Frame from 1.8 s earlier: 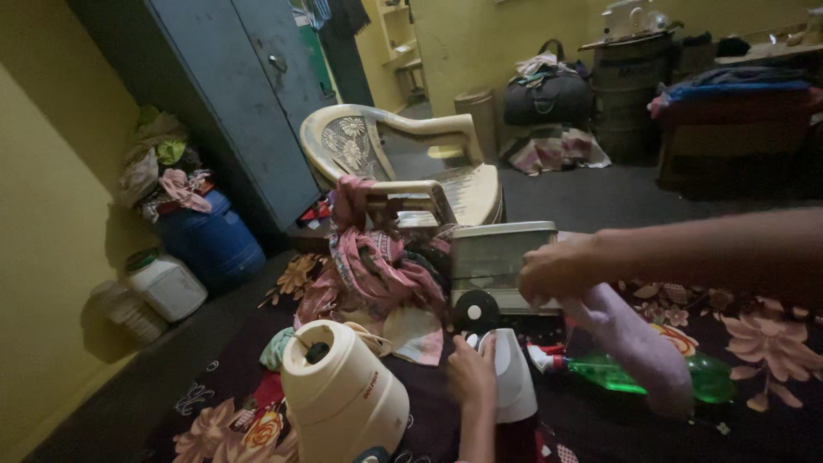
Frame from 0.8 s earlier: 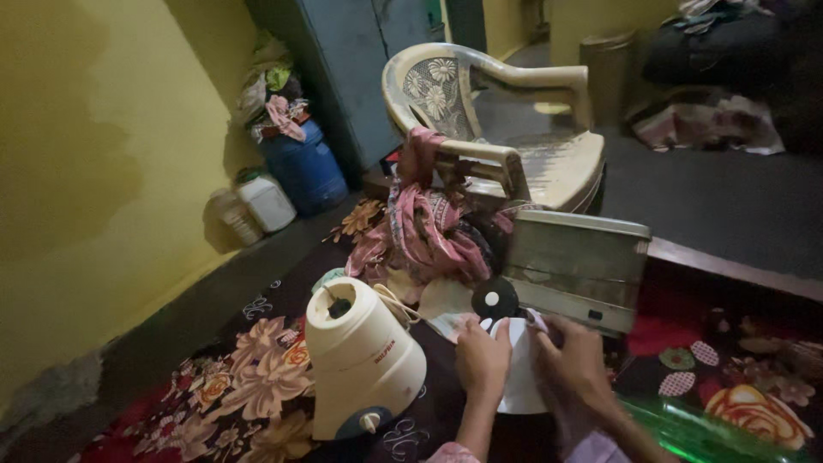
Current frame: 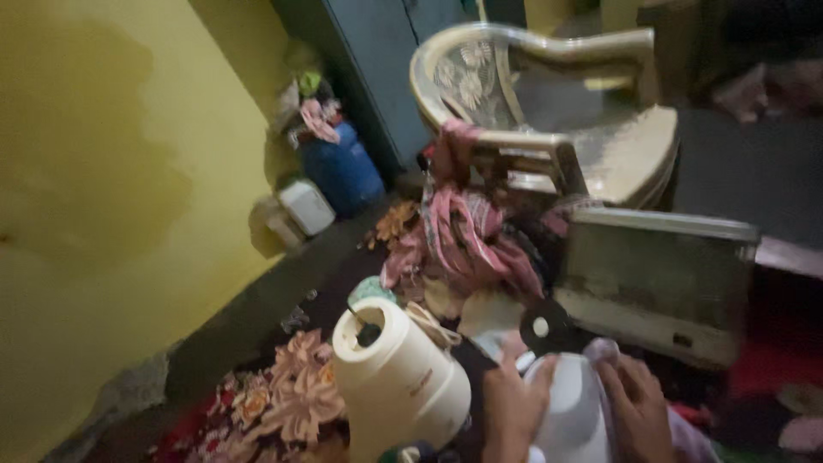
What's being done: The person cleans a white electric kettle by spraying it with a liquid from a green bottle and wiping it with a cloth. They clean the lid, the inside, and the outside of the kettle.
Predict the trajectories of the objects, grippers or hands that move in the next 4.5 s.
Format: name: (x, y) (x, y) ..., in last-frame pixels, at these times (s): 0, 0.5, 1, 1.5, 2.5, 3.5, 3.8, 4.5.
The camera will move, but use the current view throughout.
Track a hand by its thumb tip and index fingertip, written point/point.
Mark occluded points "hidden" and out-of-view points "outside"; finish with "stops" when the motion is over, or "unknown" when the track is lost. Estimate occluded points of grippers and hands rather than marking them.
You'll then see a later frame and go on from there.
white electric kettle with black lid: (568, 409) (562, 427) (545, 390) (538, 391) (565, 386) (583, 385) (577, 388) (559, 384)
light purple cloth: (662, 418) (665, 444) (676, 462) (665, 455) outside outside stops
left hand: (554, 360)/(525, 349) (542, 365)/(520, 364) (518, 344)/(498, 367) (515, 339)/(494, 359) (537, 336)/(511, 358) (564, 334)/(532, 342) (558, 334)/(524, 338) (533, 335)/(508, 356)
right hand: (600, 366)/(600, 358) (570, 377)/(568, 352) (589, 420)/(593, 390) (550, 362)/(559, 332) (664, 418)/(671, 447) (688, 423)/(694, 385) (716, 403)/(732, 361) outside/(661, 424)

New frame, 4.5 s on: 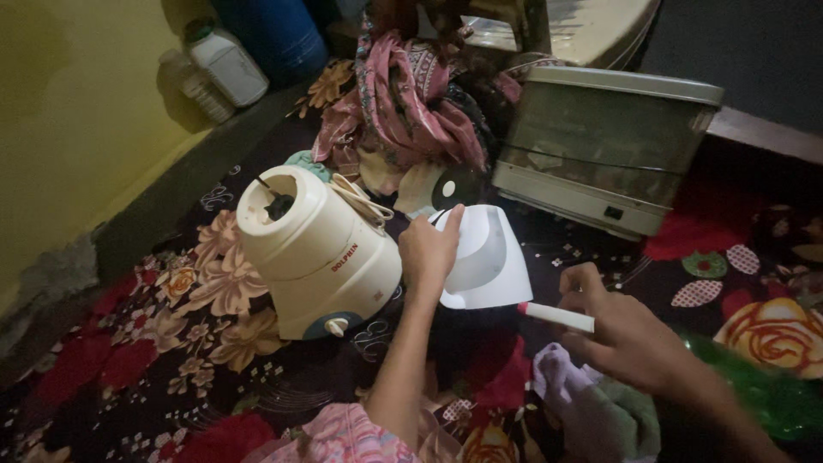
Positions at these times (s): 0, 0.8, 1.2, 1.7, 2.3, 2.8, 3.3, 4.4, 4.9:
white electric kettle with black lid: (482, 257) (483, 274) (481, 270) (481, 271) (484, 269) (478, 269) (479, 273) (481, 265) (491, 269)
light purple cloth: (594, 405) (594, 405) (594, 405) (594, 405) (584, 366) (578, 349) (570, 329) (586, 341) (594, 358)
green spray bottle: (714, 373) (677, 330) (695, 338) (707, 355) (688, 353) stops
left hand: (461, 207)/(435, 230) (471, 224)/(456, 218) (460, 220)/(443, 229) (455, 221)/(443, 233) (460, 218)/(438, 234) (461, 219)/(434, 234) (464, 221)/(440, 231) (453, 217)/(433, 244) (461, 221)/(438, 248)
right hand: (560, 334)/(570, 292) (589, 270)/(603, 239) (571, 288)/(588, 265) (586, 283)/(600, 244) (560, 339)/(567, 329) (503, 313)/(509, 263) (488, 260)/(488, 220) (528, 284)/(524, 258) (542, 320)/(547, 287)

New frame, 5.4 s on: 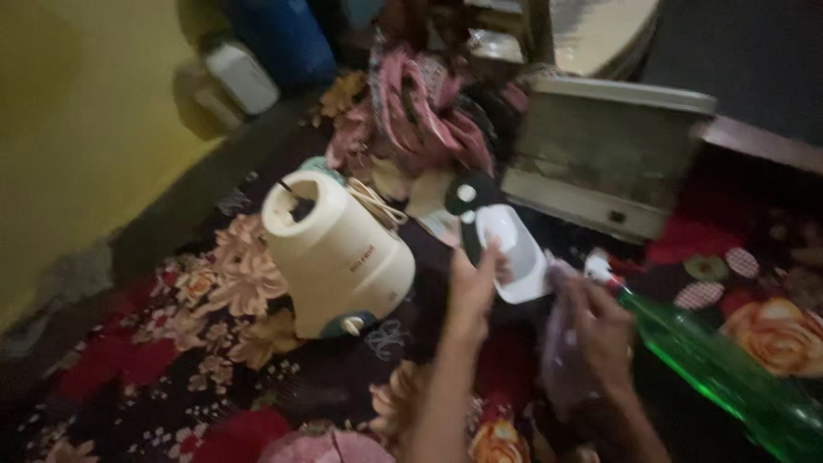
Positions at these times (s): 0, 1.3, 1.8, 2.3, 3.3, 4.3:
white electric kettle with black lid: (507, 252) (534, 241) (535, 247) (532, 245) (552, 251) (548, 247)
light purple cloth: (568, 347) (561, 293) (571, 302) (586, 322) (617, 390) (617, 390)
green spray bottle: (720, 373) (720, 373) (720, 373) (720, 373) (746, 371) (718, 337)
left hand: (496, 239)/(493, 238) (541, 230)/(517, 199) (544, 234)/(523, 202) (524, 230)/(522, 201) (568, 260)/(530, 198) (564, 265)/(531, 202)
right hand: (572, 293)/(565, 273) (551, 306)/(550, 287) (562, 310)/(570, 295) (547, 268)/(548, 243) (628, 280)/(635, 258) (649, 279)/(663, 232)

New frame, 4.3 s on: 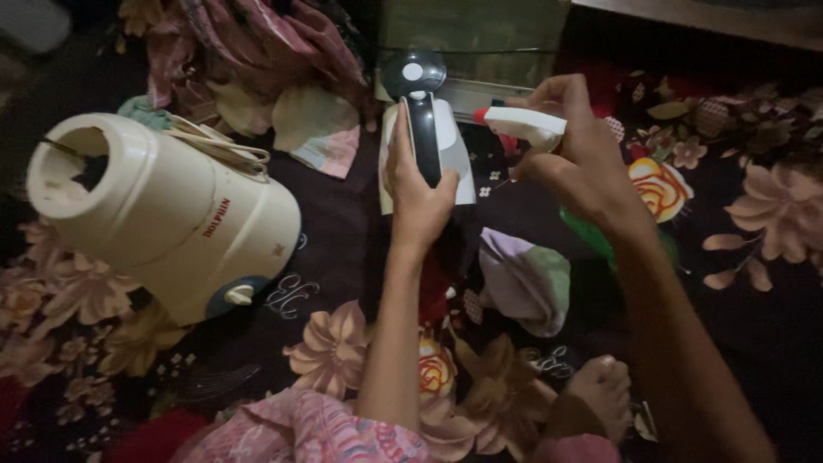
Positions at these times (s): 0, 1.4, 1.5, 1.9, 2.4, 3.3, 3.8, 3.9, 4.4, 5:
white electric kettle with black lid: (428, 152) (427, 169) (429, 167) (431, 163) (422, 159) (430, 162) (432, 161) (430, 161) (416, 149) (405, 152)
light purple cloth: (525, 280) (525, 280) (525, 280) (525, 280) (525, 280) (525, 280) (518, 273) (511, 245) (487, 251) (481, 241)
green spray bottle: (598, 206) (570, 240) (575, 244) (589, 237) (570, 268) (622, 231) (567, 172) stops
left hand: (449, 169)/(398, 101) (458, 190)/(401, 124) (458, 185)/(403, 116) (460, 188)/(410, 115) (449, 177)/(395, 107) (454, 185)/(405, 112) (456, 183)/(407, 111) (456, 182)/(405, 111) (424, 137)/(422, 111) (430, 144)/(402, 104)
right hand: (529, 161)/(537, 106) (531, 168)/(539, 110) (535, 172)/(543, 111) (528, 171)/(544, 101) (515, 218)/(513, 152) (535, 166)/(548, 124) (502, 219)/(512, 213) (535, 176)/(542, 173) (415, 144)/(417, 127) (397, 140)/(394, 117)

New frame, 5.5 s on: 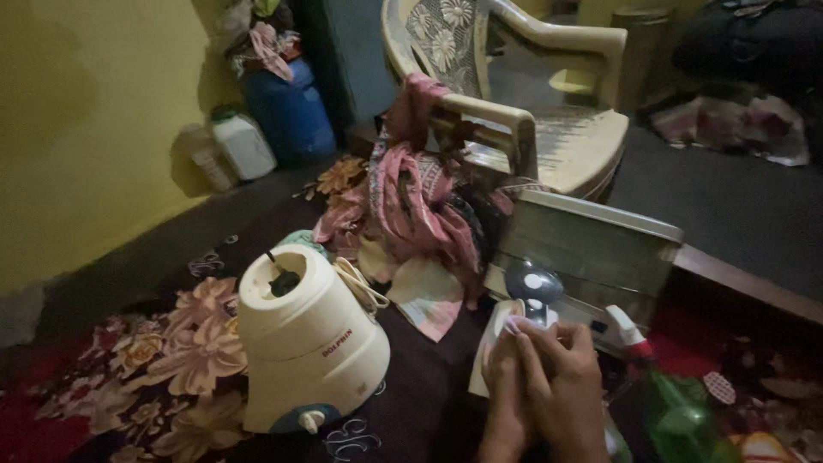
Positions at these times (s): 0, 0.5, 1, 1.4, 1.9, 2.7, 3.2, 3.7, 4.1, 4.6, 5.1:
white electric kettle with black lid: (521, 345) (527, 336) (521, 360) (508, 340) (516, 340) (521, 338) (530, 345) (532, 343) (528, 343) (515, 345) (502, 394)
light purple cloth: (566, 379) (590, 419) (579, 393) (546, 338) (557, 376) (577, 393) (589, 401) (587, 407) (581, 404) (559, 366) outside
left hand: (530, 350)/(519, 323) (559, 353)/(521, 301) (552, 372)/(522, 327) (525, 334)/(519, 312) (554, 347)/(523, 303) (539, 376)/(509, 307) (530, 380)/(517, 310) (541, 362)/(524, 306) (541, 373)/(518, 304) (554, 360)/(517, 314) (542, 426)/(495, 357)
right hand: (521, 338)/(518, 316) (538, 295)/(536, 285) (531, 346)/(526, 322) (530, 351)/(520, 318) (533, 332)/(526, 309) (526, 307)/(519, 293) (541, 301)/(534, 293) (550, 307)/(543, 296) (551, 312)/(539, 297) (526, 334)/(527, 312) (503, 360)/(514, 349)

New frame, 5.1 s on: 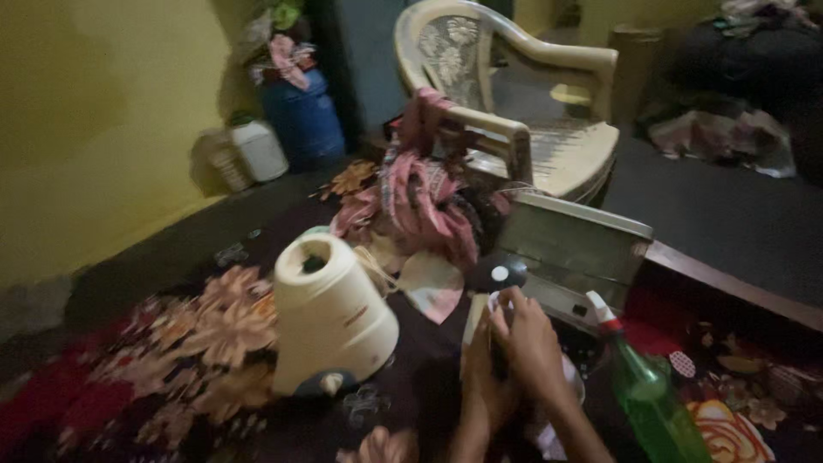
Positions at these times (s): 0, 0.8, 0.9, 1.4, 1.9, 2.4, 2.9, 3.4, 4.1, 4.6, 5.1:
white electric kettle with black lid: (495, 337) (491, 311) (490, 311) (497, 299) (480, 308) (461, 324) (488, 323) (518, 305) (528, 302) (543, 284) (535, 298)
light purple cloth: (553, 386) (570, 374) (573, 376) (540, 353) (518, 357) (520, 377) (534, 381) (583, 397) (587, 411) (532, 366) (529, 396)
left hand: (530, 359)/(487, 307) (521, 350)/(473, 293) (522, 352)/(475, 296) (534, 307)/(505, 278) (509, 325)/(479, 267) (480, 343)/(453, 287) (509, 345)/(484, 282) (537, 327)/(513, 268) (521, 316)/(526, 313) (509, 313)/(543, 316) (513, 311)/(518, 318)
right hand: (494, 309)/(504, 300) (542, 303)/(552, 302) (543, 304)/(552, 297) (499, 285)/(528, 269) (497, 335)/(501, 310) (488, 330)/(476, 308) (516, 323)/(515, 306) (557, 287)/(550, 291) (529, 314)/(544, 324) (528, 288)/(543, 272) (526, 297)/(564, 282)

